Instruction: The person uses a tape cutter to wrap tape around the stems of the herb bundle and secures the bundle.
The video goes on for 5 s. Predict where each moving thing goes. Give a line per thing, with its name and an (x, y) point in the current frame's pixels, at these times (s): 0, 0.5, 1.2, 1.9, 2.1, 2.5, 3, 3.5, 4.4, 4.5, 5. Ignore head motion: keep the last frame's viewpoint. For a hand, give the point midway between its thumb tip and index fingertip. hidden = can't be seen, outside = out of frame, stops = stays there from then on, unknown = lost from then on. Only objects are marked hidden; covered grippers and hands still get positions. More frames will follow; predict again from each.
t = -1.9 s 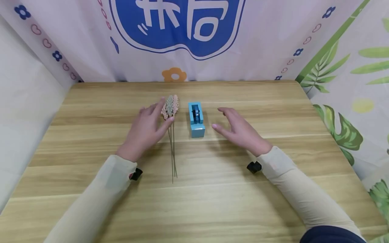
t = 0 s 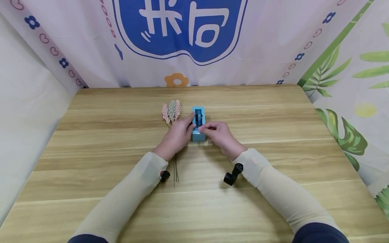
clear tape strip: hidden hidden (200, 126) (200, 127) (200, 127) (200, 129) (201, 131) (201, 134) (201, 137) stops
right hand: (194, 129) (194, 128) (195, 125) (195, 127) (195, 129) (195, 131) (195, 135) (194, 140) (195, 143) stops

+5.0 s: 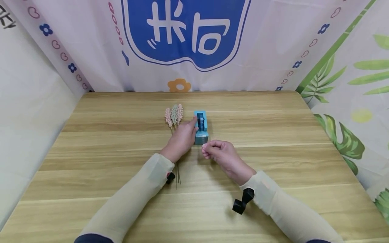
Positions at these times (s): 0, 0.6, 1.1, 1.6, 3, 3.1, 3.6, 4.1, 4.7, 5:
clear tape strip: (203, 141) (203, 143) (203, 146) (203, 146) (203, 151) stops
left hand: (192, 121) (192, 121) (192, 122) (193, 122) (193, 122) (193, 121) (193, 122) (173, 132) (171, 149) (171, 148)
right hand: (197, 148) (197, 150) (197, 154) (197, 154) (199, 163) stops

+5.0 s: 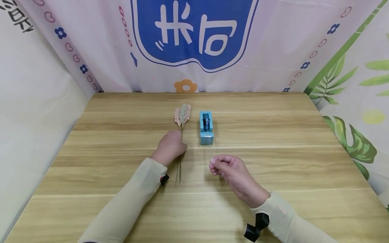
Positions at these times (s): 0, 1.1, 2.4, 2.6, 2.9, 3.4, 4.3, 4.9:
pink and green herb bundle: (182, 126) (185, 125) (181, 121) (182, 120) (183, 117) (180, 117) (170, 143) (174, 156)
left hand: (177, 148) (177, 145) (169, 137) (169, 135) (167, 135) (160, 139) (144, 165) (143, 175)
right hand: (206, 163) (205, 163) (204, 163) (204, 164) (204, 163) (205, 163) (206, 157) (208, 152)

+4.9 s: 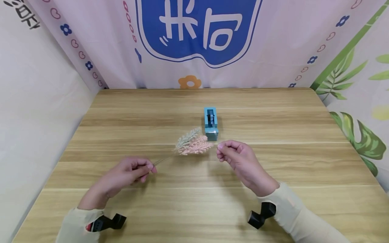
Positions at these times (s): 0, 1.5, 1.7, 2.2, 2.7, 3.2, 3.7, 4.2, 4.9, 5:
pink and green herb bundle: (179, 152) (231, 149) (235, 149) (238, 146) stops
left hand: (148, 170) (194, 159) (198, 157) (204, 155) (205, 152) (206, 152) (205, 153) (204, 151) (205, 147) (205, 148)
right hand: (212, 148) (212, 146) (212, 147) (208, 151) (207, 153) stops

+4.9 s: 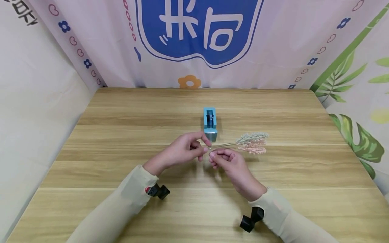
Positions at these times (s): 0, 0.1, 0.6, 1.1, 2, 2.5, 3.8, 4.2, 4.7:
pink and green herb bundle: (236, 145) (236, 145) (235, 146) (235, 147) (239, 147) (242, 148) (244, 147) stops

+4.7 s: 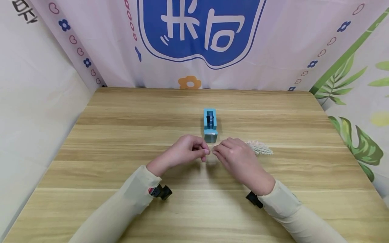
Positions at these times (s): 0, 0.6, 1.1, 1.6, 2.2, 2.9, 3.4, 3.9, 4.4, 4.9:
pink and green herb bundle: (246, 148) (248, 150) (249, 149) (252, 152) (252, 154) (250, 152) (249, 150) (250, 147) (251, 148) (251, 152)

